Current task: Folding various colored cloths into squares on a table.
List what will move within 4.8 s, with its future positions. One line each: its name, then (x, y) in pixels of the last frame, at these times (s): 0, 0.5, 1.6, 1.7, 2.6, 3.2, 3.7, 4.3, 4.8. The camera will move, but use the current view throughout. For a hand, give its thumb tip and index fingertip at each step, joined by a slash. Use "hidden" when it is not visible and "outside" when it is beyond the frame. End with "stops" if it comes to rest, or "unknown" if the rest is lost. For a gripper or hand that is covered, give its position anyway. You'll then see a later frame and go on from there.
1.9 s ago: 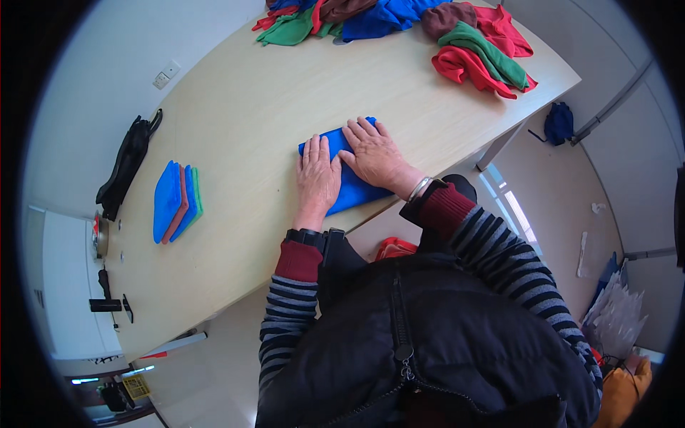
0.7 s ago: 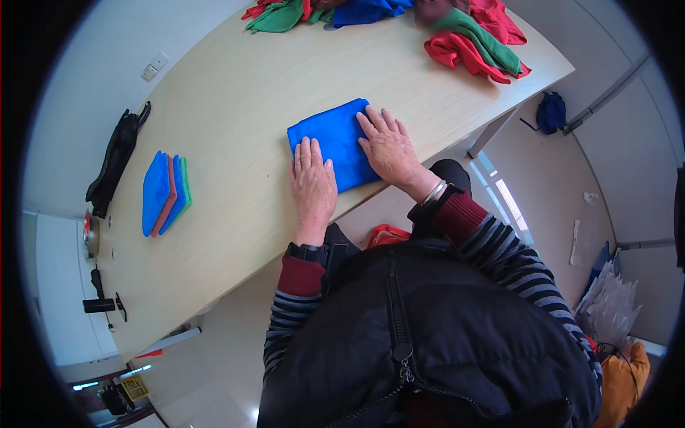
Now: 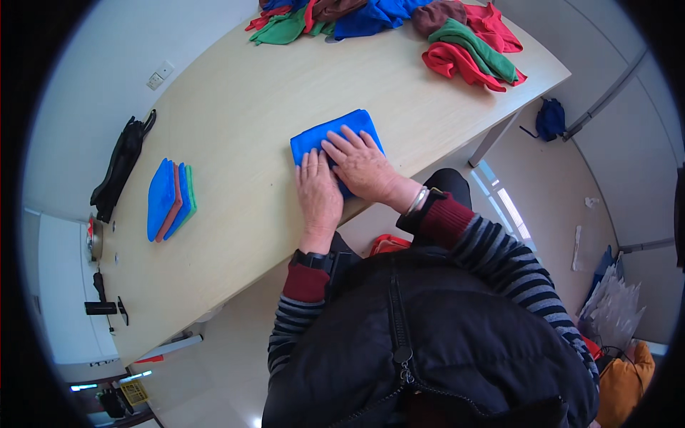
blue folded cloth: (337, 150) (337, 150) (332, 163) (331, 171) (243, 258) (136, 195) (142, 199) stops
red cloth: (455, 63) (455, 63) (455, 63) (455, 63) (455, 63) (455, 63) (455, 63) (445, 67) (408, 48)
left hand: (331, 168)/(320, 150) (327, 174)/(314, 155) (340, 204)/(329, 177) (318, 212)/(310, 187) (236, 267)/(234, 254) (133, 210)/(138, 206) (151, 219)/(152, 211) (212, 251)/(220, 249) (231, 211)/(240, 211)
right hand: (337, 165)/(329, 140) (340, 145)/(336, 122) (330, 142)/(330, 119) (330, 151)/(333, 127) (335, 185)/(330, 157) (358, 180)/(350, 154) (359, 179)/(351, 156) (474, 75)/(477, 74) outside

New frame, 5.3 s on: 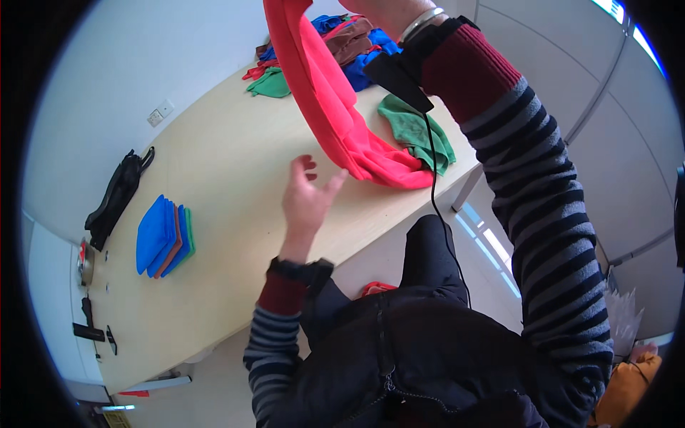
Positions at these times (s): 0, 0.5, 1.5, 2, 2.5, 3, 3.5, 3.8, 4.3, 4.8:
red cloth: (334, 112) (289, 122) (318, 149) (298, 160) (291, 183) (285, 199) (288, 220) (287, 219) (308, 215) (309, 201)
left hand: (339, 173)/(310, 159) (220, 164)/(228, 159) (202, 210)/(198, 203) (166, 233)/(164, 227) (166, 264)/(163, 255) (134, 254)/(142, 244) (144, 229)/(150, 223) (200, 183)/(198, 187) (282, 173)/(271, 167) (292, 180)/(283, 160)
right hand: outside outside (409, 72)/(403, 70) (416, 50)/(410, 50) (436, 45)/(429, 48) (412, 48)/(408, 49) (364, 75)/(364, 77) (281, 120)/(288, 122) (291, 166)/(287, 157) (304, 182)/(302, 171)

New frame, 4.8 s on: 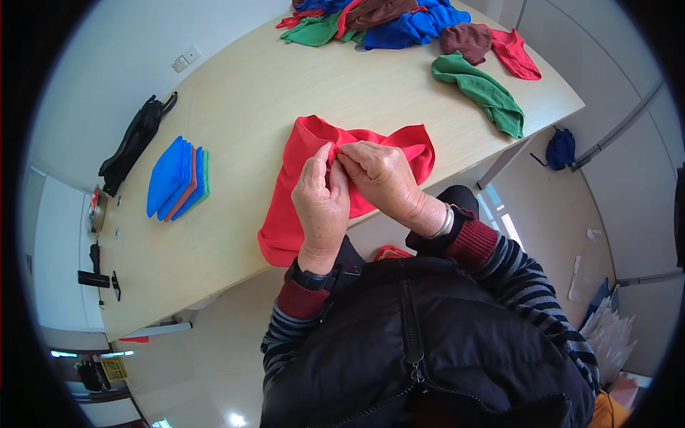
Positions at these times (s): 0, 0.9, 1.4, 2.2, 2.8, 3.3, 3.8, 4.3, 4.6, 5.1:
red cloth: (345, 177) (332, 166) (353, 168) (352, 166) (339, 182) (341, 177) (338, 114) (314, 107) (313, 110) (340, 114)
left hand: (335, 161)/(330, 144) (353, 179)/(352, 152) (355, 169)/(358, 152) (355, 169)/(353, 162) (313, 135)/(308, 139) (293, 126)/(288, 125) (197, 62)/(199, 68) (176, 67)/(182, 70) (195, 71)/(199, 79) (263, 166)/(266, 162)
right hand: (344, 163)/(343, 153) (356, 171)/(358, 160) (365, 172)/(364, 164) (368, 167)/(367, 160) (374, 180)/(374, 172) (376, 190)/(374, 181) (475, 74)/(470, 62) (462, 10)/(452, 6) (410, 16)/(408, 16) (413, 137)/(412, 131)

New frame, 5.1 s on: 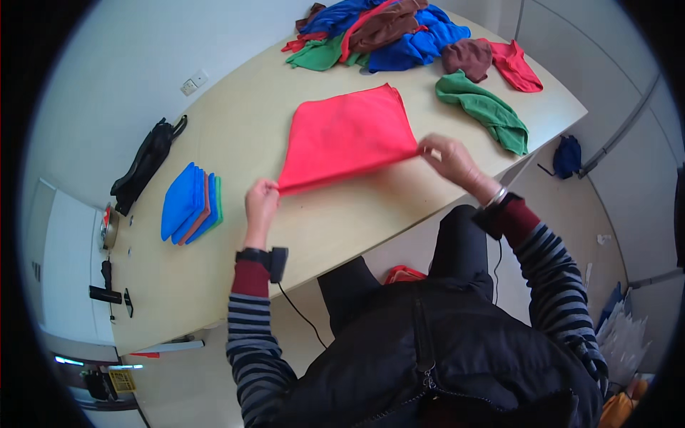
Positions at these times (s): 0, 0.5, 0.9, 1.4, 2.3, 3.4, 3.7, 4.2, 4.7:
red cloth: (348, 136) (354, 161) (357, 163) (352, 177) (353, 186) (355, 184) (356, 185) (350, 179) (333, 167)
left hand: (274, 190)/(277, 186) (275, 220)/(272, 213) (373, 233)/(374, 213) (369, 245)/(368, 238) (350, 258)/(348, 253) (334, 253)/(329, 252) (331, 252)/(326, 251) (309, 237)/(303, 236) (214, 200)/(214, 196)
right hand: (423, 155)/(421, 150) (418, 209)/(417, 204) (389, 230)/(388, 222) (417, 129)/(422, 128) (426, 150)/(427, 152) (432, 156)/(418, 152) (435, 164)/(421, 160) (429, 154)/(421, 152) (427, 92)/(419, 90)

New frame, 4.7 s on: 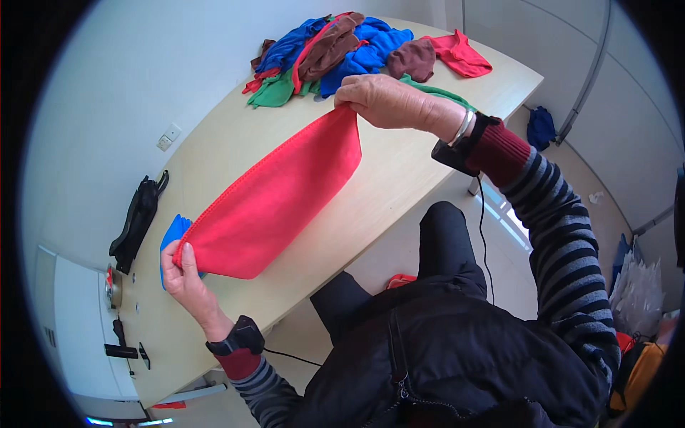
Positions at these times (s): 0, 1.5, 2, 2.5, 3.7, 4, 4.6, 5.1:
red cloth: (276, 198) (304, 215) (300, 210) (294, 216) (303, 213) (310, 213) (337, 196) (336, 208)
left hand: (184, 246)/(184, 243) (315, 264)/(301, 245) (281, 216)/(281, 217) (285, 227)/(282, 228) (330, 245)/(324, 237) (360, 247)/(360, 239) (355, 193)/(355, 187) (266, 190)/(260, 189)
right hand: (352, 104)/(343, 105) (346, 226)/(342, 223) (356, 152)/(357, 148) (329, 154)/(330, 151) (356, 145)/(353, 142) (355, 137)/(348, 135) (362, 115)/(356, 115) (339, 157)/(341, 145)

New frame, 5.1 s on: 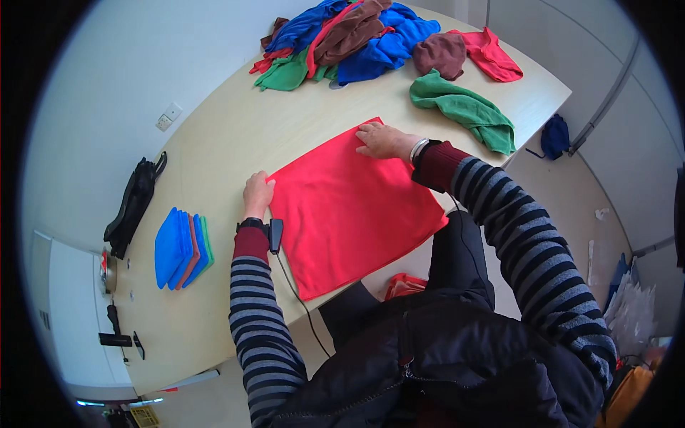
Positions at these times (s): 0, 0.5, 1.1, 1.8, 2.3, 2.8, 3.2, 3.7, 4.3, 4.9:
red cloth: (351, 209) (332, 212) (332, 212) (332, 212) (332, 212) (332, 212) (332, 212) (332, 212) (332, 212) (336, 232)
left hand: (271, 181)/(265, 180) (283, 205)/(272, 189) (304, 246)/(285, 223) (301, 263)/(289, 242) (303, 200)/(290, 181) (298, 183)/(287, 165) (280, 183)/(267, 171) (266, 218)/(250, 202) (317, 289)/(297, 266) (320, 317)/(311, 308)
right hand: (357, 151)/(359, 137) (312, 206)/(308, 177) (387, 198)/(388, 166) (404, 185)/(407, 154) (332, 175)/(330, 149) (318, 163)/(316, 138) (326, 153)/(327, 132) (370, 161)/(366, 132) (423, 210)/(422, 178) (424, 240)/(406, 227)

